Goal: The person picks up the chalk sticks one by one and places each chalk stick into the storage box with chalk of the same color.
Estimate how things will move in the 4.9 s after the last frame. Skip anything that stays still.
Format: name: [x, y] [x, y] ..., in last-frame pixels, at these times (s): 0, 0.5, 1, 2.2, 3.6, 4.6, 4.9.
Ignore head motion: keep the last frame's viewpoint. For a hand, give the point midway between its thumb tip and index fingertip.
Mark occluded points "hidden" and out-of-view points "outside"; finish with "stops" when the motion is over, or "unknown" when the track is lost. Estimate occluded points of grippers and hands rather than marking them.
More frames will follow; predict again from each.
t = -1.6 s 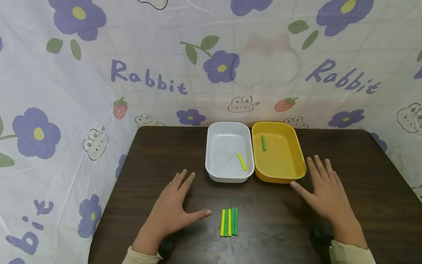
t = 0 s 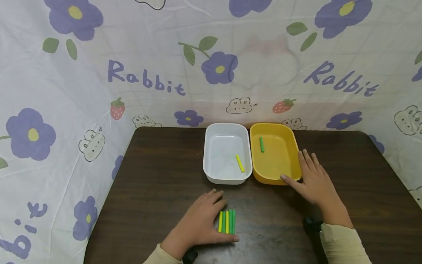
green chalk stick: [234, 224] [234, 224] [234, 224] [235, 223] [242, 212] [247, 194] [249, 190]
left hand: [234, 209] [236, 214] [236, 214] [238, 215] [243, 205] [249, 189] [250, 186]

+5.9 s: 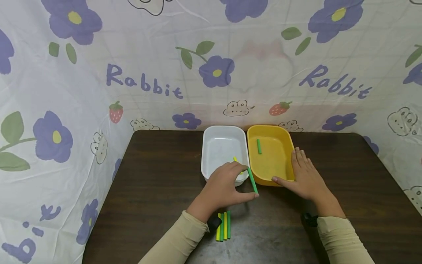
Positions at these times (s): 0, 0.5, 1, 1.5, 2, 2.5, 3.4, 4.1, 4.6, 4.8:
green chalk stick: [253, 181] [255, 175] [257, 171] [259, 166] [258, 165] [285, 172] stops
left hand: [253, 178] [255, 172] [256, 168] [257, 163] [256, 163] [255, 163] [248, 173] [243, 187] [238, 197] [237, 200]

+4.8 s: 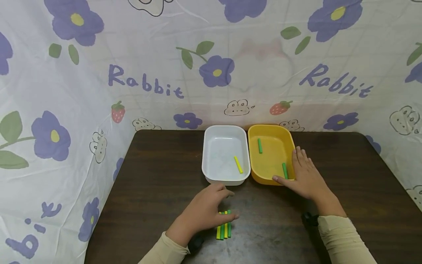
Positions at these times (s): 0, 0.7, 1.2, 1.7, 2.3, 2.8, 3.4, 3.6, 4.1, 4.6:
green chalk stick: [229, 226] [229, 226] [229, 226] [229, 223] [234, 221] [239, 205] [244, 199] [243, 197] [245, 191] [247, 187]
left hand: [237, 199] [234, 212] [235, 217] [235, 216] [238, 213] [242, 200] [247, 193] [247, 192] [248, 188] [250, 183]

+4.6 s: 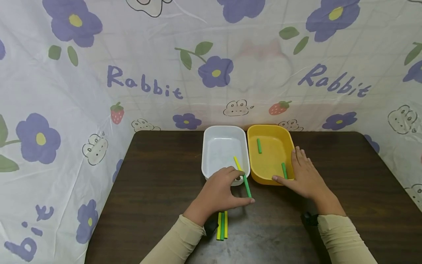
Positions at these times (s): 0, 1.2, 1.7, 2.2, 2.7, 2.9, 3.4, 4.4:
green chalk stick: [247, 187] [256, 178] [257, 171] [257, 167] [258, 166] [258, 165] [283, 171] [283, 171]
left hand: [249, 183] [257, 175] [257, 168] [258, 165] [259, 164] [259, 163] [258, 163] [247, 168]

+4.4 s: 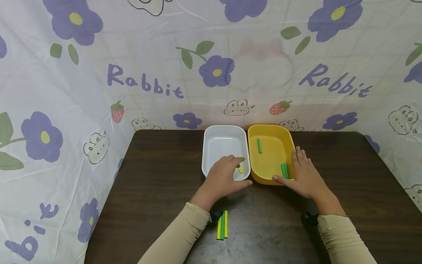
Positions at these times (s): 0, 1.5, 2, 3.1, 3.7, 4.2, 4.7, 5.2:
green chalk stick: [222, 227] [222, 227] [222, 227] [223, 225] [228, 222] [233, 213] [235, 206] [237, 204]
left hand: [247, 168] [229, 201] [226, 211] [228, 218] [231, 214] [235, 206] [238, 201] [240, 198]

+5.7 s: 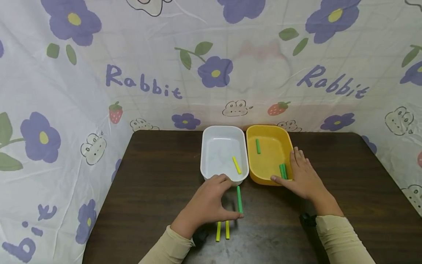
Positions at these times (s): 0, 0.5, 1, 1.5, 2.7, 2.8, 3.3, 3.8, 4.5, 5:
green chalk stick: [239, 199] [244, 197] [249, 194] [248, 186] [250, 171] [250, 170] [252, 166] [254, 165] [274, 170] [274, 170]
left hand: [242, 195] [246, 193] [249, 189] [248, 181] [251, 169] [251, 168] [253, 165] [254, 163] [253, 163] [243, 161]

